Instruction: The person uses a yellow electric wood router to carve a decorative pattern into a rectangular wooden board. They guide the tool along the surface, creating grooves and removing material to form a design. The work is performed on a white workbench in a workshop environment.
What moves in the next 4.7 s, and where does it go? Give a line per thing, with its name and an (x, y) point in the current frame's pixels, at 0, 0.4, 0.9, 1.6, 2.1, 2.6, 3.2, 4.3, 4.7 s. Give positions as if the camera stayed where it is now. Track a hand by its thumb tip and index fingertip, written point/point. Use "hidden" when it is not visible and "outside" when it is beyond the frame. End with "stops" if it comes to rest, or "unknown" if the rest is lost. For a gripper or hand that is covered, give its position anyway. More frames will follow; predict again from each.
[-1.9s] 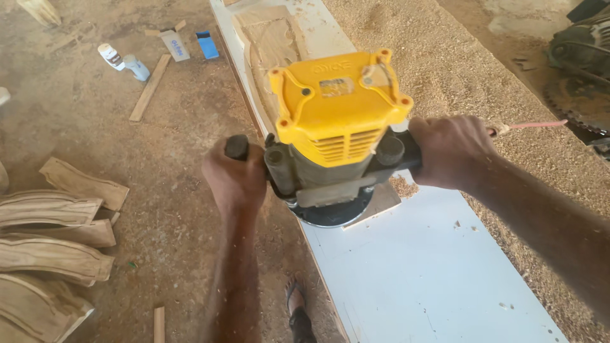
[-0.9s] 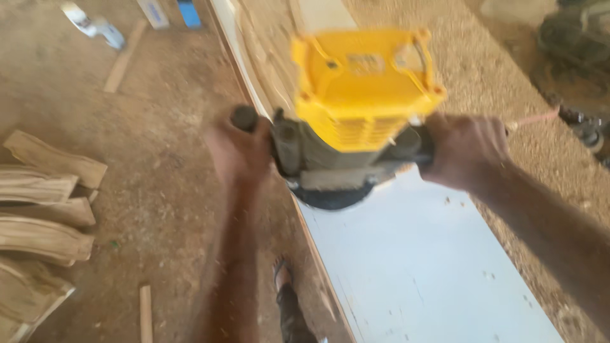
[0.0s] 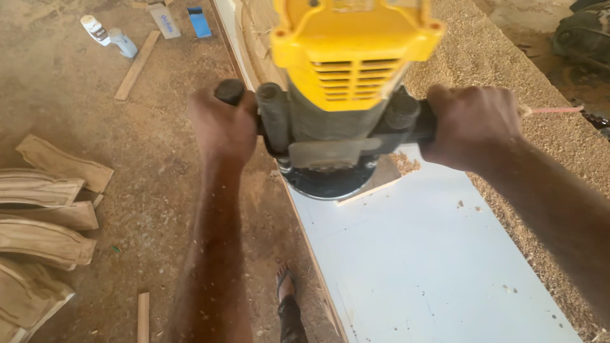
yellow and black electric wood router: (343, 93) (328, 78) (326, 87) (329, 100) (335, 104) (344, 105) (359, 106) (392, 97) (412, 91)
left hand: (251, 98)/(250, 95) (243, 75)/(235, 74) (245, 87)/(241, 101) (234, 103)/(234, 118) (235, 112)/(235, 125) (238, 114)/(238, 130) (242, 121)/(244, 135) (269, 124)/(271, 132) (282, 116)/(278, 123)
right hand: (434, 138)/(443, 122) (418, 127)/(428, 109) (418, 128)/(429, 112) (423, 133)/(434, 117) (426, 135)/(434, 117) (429, 133)/(437, 113) (428, 115)/(435, 106) (453, 108)/(431, 57) (465, 107)/(445, 62)

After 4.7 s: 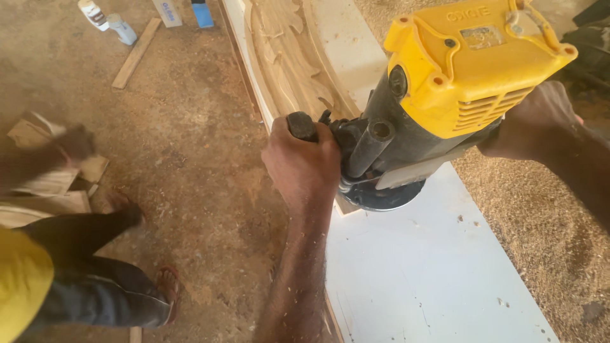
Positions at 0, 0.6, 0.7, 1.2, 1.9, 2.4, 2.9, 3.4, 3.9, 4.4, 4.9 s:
yellow and black electric wood router: (443, 110) (469, 142) (477, 154) (468, 155) (433, 162) (442, 174) (443, 181) (433, 177) (408, 165) (389, 151) (377, 142)
left hand: (312, 126)/(308, 134) (356, 99)/(346, 97) (360, 106)/(352, 104) (357, 103)/(350, 96) (352, 101)/(351, 99) (360, 104)/(357, 106) (357, 109)/(354, 109) (340, 107)/(341, 104) (322, 100)/(321, 101) (312, 90)/(309, 92) (309, 83)/(296, 92)
right hand: (489, 126)/(474, 81) (511, 187)/(528, 189) (509, 210)/(530, 203) (511, 218)/(522, 221) (476, 250)/(490, 250) (472, 266)/(492, 283) (457, 273)/(487, 300) (453, 273)/(481, 289) (450, 252)/(472, 268) (444, 238)/(463, 252) (435, 231)/(457, 239)

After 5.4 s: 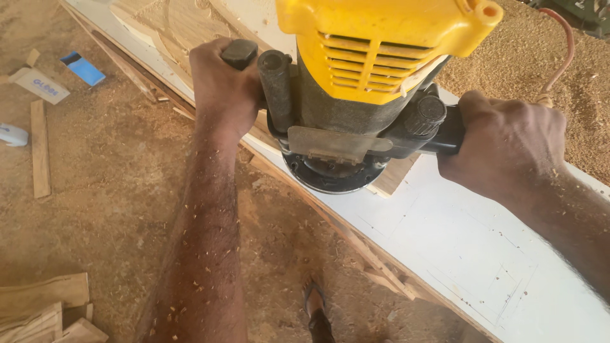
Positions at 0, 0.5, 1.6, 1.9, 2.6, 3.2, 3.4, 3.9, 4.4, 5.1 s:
yellow and black electric wood router: (362, 78) (354, 84) (348, 91) (345, 95) (351, 95) (347, 99) (346, 99) (354, 99) (367, 94) (296, 117)
left hand: (266, 59)/(259, 71) (265, 63)/(251, 82) (249, 82)/(244, 84) (247, 95)/(242, 109) (244, 102)/(241, 117) (239, 111)/(233, 129) (240, 114)/(234, 133) (245, 123)/(240, 136) (246, 119)/(243, 127) (208, 114)/(202, 119)
right hand: (453, 135)/(474, 127) (449, 130)/(469, 134) (449, 115)/(458, 117) (444, 117)/(452, 119) (443, 107)/(454, 112) (438, 103)/(438, 106) (437, 101)/(439, 108) (437, 103)/(449, 101) (440, 111)/(436, 75) (401, 145)/(401, 146)

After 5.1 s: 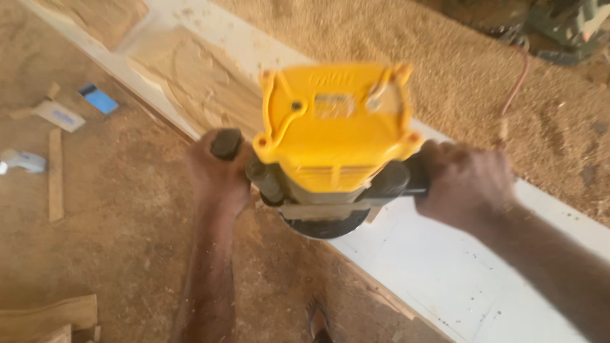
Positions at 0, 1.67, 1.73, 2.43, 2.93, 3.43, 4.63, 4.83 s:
yellow and black electric wood router: (332, 152) (345, 91) (328, 78) (161, 5) outside outside outside outside
left hand: (245, 151)/(240, 156) (279, 84)/(278, 87) (264, 74)/(268, 71) (188, 1)/(192, 4) outside outside outside outside
right hand: (437, 178)/(436, 178) (403, 102)/(414, 92) (390, 89)/(401, 78) outside outside (173, 36)/(176, 24) (194, 8)/(197, 7) (196, 7)/(201, 9)

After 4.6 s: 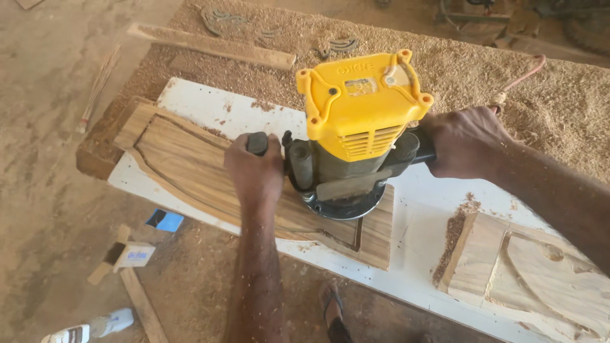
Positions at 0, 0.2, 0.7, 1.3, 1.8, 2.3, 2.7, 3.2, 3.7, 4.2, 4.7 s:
yellow and black electric wood router: (355, 138) (356, 137) (356, 133) (358, 135) (349, 138) (342, 137) (341, 130) (348, 115) (346, 119) stops
left hand: (273, 136)/(270, 140) (272, 144)/(272, 153) (272, 144)/(270, 151) (269, 151)/(267, 154) (264, 151)/(261, 157) (258, 153)/(255, 159) (255, 150)/(253, 155) (257, 132)/(254, 131) (258, 125)/(258, 127) (255, 133)/(251, 133) (252, 143)/(253, 152)
right hand: (432, 139)/(432, 136) (431, 137)/(435, 137) (427, 133)/(434, 131) (426, 131)/(430, 130) (422, 126)/(423, 130) (412, 125)/(420, 130) (412, 123)/(423, 127) (418, 125)/(428, 128) (412, 136)/(427, 132) (415, 127)/(425, 127) (415, 122)/(424, 123)

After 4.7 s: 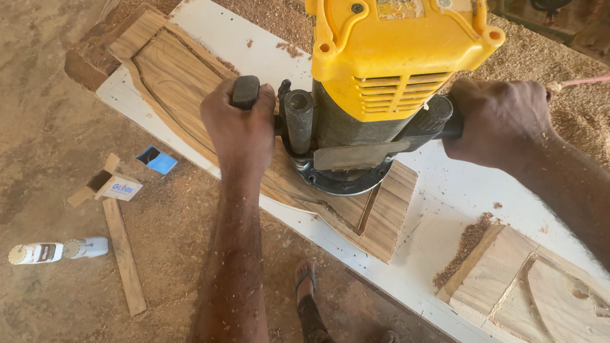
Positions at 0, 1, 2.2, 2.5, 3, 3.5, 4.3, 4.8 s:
yellow and black electric wood router: (381, 93) (380, 100) (370, 107) (377, 106) (388, 102) (395, 88) (358, 83) (356, 82)
left hand: (266, 91)/(265, 103) (262, 113)/(258, 128) (267, 140)/(269, 159) (272, 149)/(276, 167) (287, 155)/(288, 167) (284, 117)/(279, 122) (269, 91)/(265, 93) (266, 88)/(262, 87)
right hand: (459, 114)/(471, 117) (443, 121)/(461, 107) (438, 107)/(431, 66) (441, 102)/(430, 67) (442, 93)/(428, 65) (464, 92)/(471, 84) (450, 111)/(455, 103) (445, 109)/(453, 101)

